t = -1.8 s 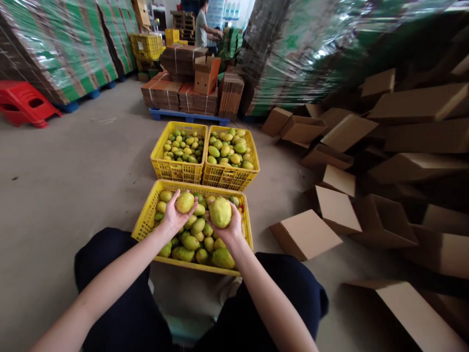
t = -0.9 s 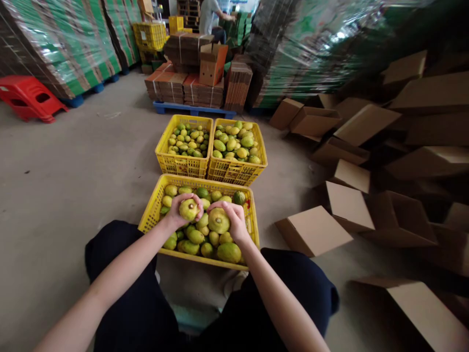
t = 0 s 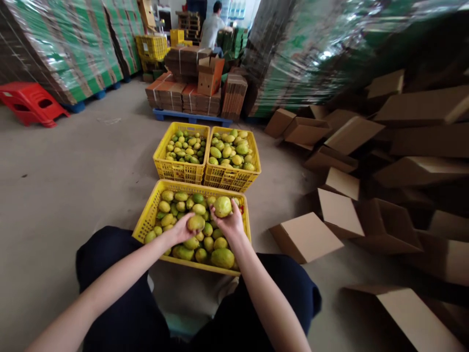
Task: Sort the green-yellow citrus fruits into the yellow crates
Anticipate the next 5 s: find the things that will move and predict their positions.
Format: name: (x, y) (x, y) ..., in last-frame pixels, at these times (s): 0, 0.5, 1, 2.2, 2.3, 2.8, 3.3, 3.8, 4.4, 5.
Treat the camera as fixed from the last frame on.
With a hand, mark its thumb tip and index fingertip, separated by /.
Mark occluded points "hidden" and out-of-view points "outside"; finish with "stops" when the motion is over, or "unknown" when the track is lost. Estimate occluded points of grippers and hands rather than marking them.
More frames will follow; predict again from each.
small yellow citrus fruit: (196, 224) (181, 192) hidden hidden hidden hidden hidden hidden hidden hidden
medium yellow-green citrus fruit: (223, 206) (231, 204) (222, 214) (223, 158) (222, 163) hidden hidden hidden hidden hidden
large ridged green citrus fruit: (223, 258) (223, 258) (223, 258) (223, 258) (223, 258) (223, 258) (223, 258) (223, 258) (220, 259) (216, 224)
left hand: (195, 215)/(201, 217) (178, 184)/(183, 188) (191, 204)/(191, 209) (184, 226)/(184, 218) (184, 226)/(183, 218) (182, 223)/(179, 219) (176, 241)/(174, 235) (192, 249)/(191, 237) (190, 247)/(186, 240) (163, 243)/(162, 246)
right hand: (227, 198)/(221, 199) (238, 196)/(233, 196) (226, 203)/(223, 205) (219, 152)/(221, 154) (220, 156)/(222, 158) (221, 189)/(218, 191) (219, 217)/(219, 215) (224, 225)/(224, 222) (215, 263)/(212, 257) (216, 221)/(214, 224)

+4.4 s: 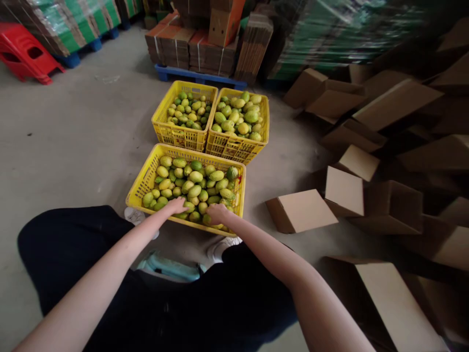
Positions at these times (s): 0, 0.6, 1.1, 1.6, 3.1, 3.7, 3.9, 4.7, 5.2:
large ridged green citrus fruit: (213, 220) (212, 187) (277, 167) (279, 176) (220, 158) (221, 164) (223, 153) (208, 162) (219, 165)
smooth pale yellow citrus fruit: hidden hidden hidden hidden (197, 148) (197, 156) (195, 150) (189, 153) (188, 155)
left hand: (188, 209)/(185, 203) (162, 203)/(161, 206) (203, 213)/(207, 209) (211, 206)/(207, 210) (192, 156)/(200, 140) (195, 148)/(203, 154) (197, 162)/(198, 139) (196, 148)/(195, 152) (181, 146)/(191, 146)
right hand: (208, 223)/(206, 218) (212, 184)/(211, 188) (300, 161)/(270, 152) (305, 170)/(272, 165) (218, 169)/(219, 141) (220, 150)/(223, 156) (207, 163)/(239, 149) (209, 150)/(208, 153) (228, 152)/(220, 152)

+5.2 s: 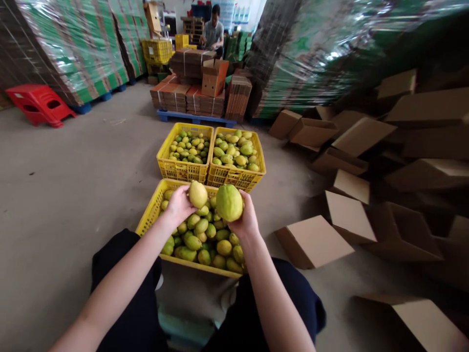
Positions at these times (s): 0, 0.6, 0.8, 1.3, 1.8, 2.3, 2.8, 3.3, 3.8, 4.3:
smooth pale yellow citrus fruit: (198, 194) (193, 200) (194, 206) (194, 198) (194, 200) (192, 197) (188, 190) (185, 194) (189, 193) (194, 190)
left hand: (190, 185)/(200, 185) (192, 183)/(201, 184) (201, 189)/(204, 194) (193, 182)/(196, 184) (189, 184)/(190, 186) (188, 183)/(190, 185) (186, 187)/(188, 182) (185, 179)/(189, 181) (184, 184)/(191, 181) (191, 182)/(201, 181)
right hand: (236, 190)/(229, 190) (247, 188)/(231, 189) (241, 191)/(230, 192) (240, 191)/(235, 194) (244, 196)/(240, 196) (242, 193)/(235, 192) (239, 198)/(236, 195) (241, 198)/(233, 190) (238, 192)/(230, 187) (231, 188)/(219, 188)

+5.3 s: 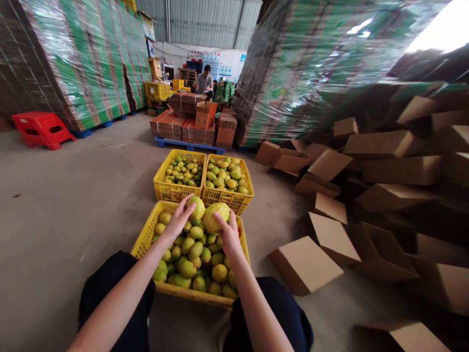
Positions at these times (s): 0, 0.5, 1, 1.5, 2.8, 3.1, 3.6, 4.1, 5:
large ridged green citrus fruit: (215, 217) (223, 210) (216, 213) (216, 219) (220, 232) (221, 232) (222, 222) (226, 212) (214, 216)
smooth pale yellow citrus fruit: (196, 207) (200, 208) (195, 211) (196, 218) (189, 224) (191, 223) (194, 214) (200, 209) (196, 207)
left hand: (197, 203)/(195, 197) (202, 217)/(195, 202) (194, 204)/(197, 199) (195, 206)/(198, 208) (188, 205)/(196, 220) (193, 196)/(200, 213) (189, 207)/(199, 207) (212, 220)/(200, 199) (191, 206)/(194, 200)
right hand: (214, 212)/(223, 203) (213, 217)/(229, 203) (219, 215)/(219, 206) (223, 206)/(217, 209) (227, 216)/(217, 215) (229, 212)/(219, 214) (231, 214)/(218, 211) (214, 219)/(232, 203) (222, 208)/(217, 205)

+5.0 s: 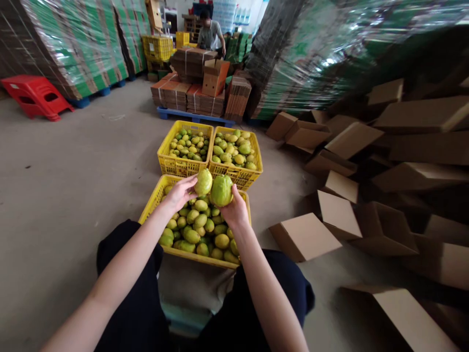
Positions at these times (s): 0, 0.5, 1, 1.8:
large ridged green citrus fruit: (221, 191) (225, 197) (249, 200) (232, 205)
left hand: (197, 180)/(201, 174) (210, 187)/(210, 184) unknown
right hand: (231, 183)/(225, 180) (234, 186)/(219, 187) (258, 189)/(244, 190) (240, 193)/(229, 196)

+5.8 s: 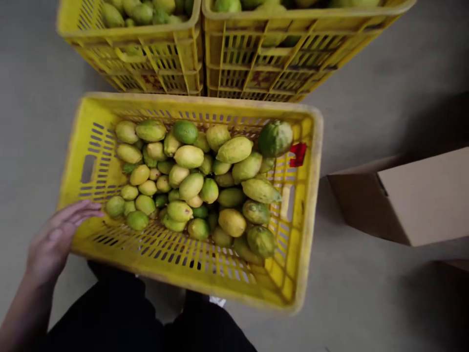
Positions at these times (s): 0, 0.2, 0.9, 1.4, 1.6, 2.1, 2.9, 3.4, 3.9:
shallow yellow plastic crate: (191, 196) (192, 194) (179, 194) stops
smooth yellow-green citrus fruit: (189, 156) (189, 156) (192, 156) (70, 165) (96, 170) (85, 149) (35, 162) (29, 168) (41, 160)
smooth green citrus fruit: (210, 191) (210, 191) (210, 191) (210, 191) (197, 178) (222, 149) (172, 153) (166, 157) (151, 163)
left hand: (69, 223)/(86, 205) (30, 236)/(57, 231) (186, 168)/(194, 152) (13, 143)/(69, 142) (61, 153)/(97, 151) (42, 135)/(93, 132) (6, 220)/(10, 127) outside/(0, 126) outside/(38, 124)

